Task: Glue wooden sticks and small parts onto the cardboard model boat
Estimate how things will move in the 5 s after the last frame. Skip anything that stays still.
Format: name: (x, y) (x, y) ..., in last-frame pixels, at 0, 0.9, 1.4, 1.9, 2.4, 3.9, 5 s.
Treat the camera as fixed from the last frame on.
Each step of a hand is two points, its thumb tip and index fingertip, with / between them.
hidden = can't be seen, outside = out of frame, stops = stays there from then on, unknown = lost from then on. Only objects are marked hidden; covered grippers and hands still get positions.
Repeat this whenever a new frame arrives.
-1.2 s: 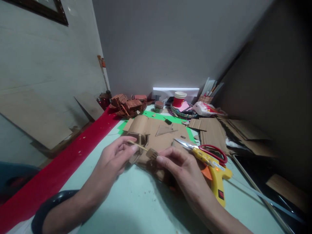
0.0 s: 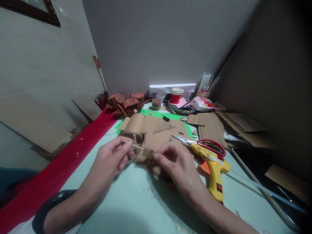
cardboard model boat with wooden oar: (136, 135) (136, 133) (136, 134) (136, 134) (135, 133) (132, 133) (174, 97)
left hand: (135, 141)/(135, 146) (135, 142)/(136, 146) (134, 140)/(136, 149) (135, 140)/(134, 148) (133, 140)/(134, 145) (127, 146)/(124, 149) (170, 124)/(162, 119)
right hand: (154, 152)/(157, 157) (147, 154)/(144, 151) (147, 152)/(145, 150) (147, 157)/(143, 149) (163, 144)/(158, 134) (191, 138)/(183, 135) (190, 142)/(176, 132)

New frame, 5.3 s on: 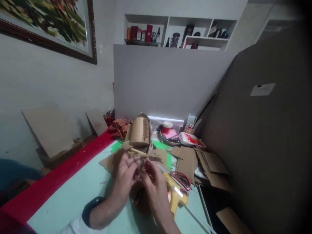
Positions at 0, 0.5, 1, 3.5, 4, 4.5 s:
cardboard model boat with wooden oar: (139, 139) (137, 143) (134, 147) (127, 156) stops
left hand: (144, 159)/(136, 155) (139, 160)/(134, 159) (135, 163)/(133, 161) (68, 171)/(63, 167) (69, 172)/(68, 171) (120, 173)/(120, 172)
right hand: (142, 168)/(141, 161) (148, 164)/(145, 172) (132, 173)/(129, 174) unknown

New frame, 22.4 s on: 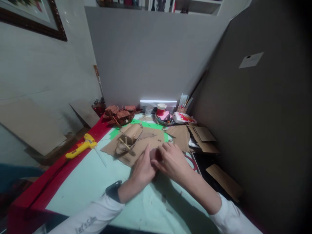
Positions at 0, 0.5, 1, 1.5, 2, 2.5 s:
left hand: (153, 163)/(149, 143) (155, 163)/(150, 145) (159, 165)/(156, 149) (157, 165)/(153, 146) stops
right hand: (154, 159)/(160, 155) (156, 162)/(159, 157) (162, 162)/(154, 159) (162, 159)/(155, 158) (162, 159)/(157, 156) (162, 156)/(153, 153)

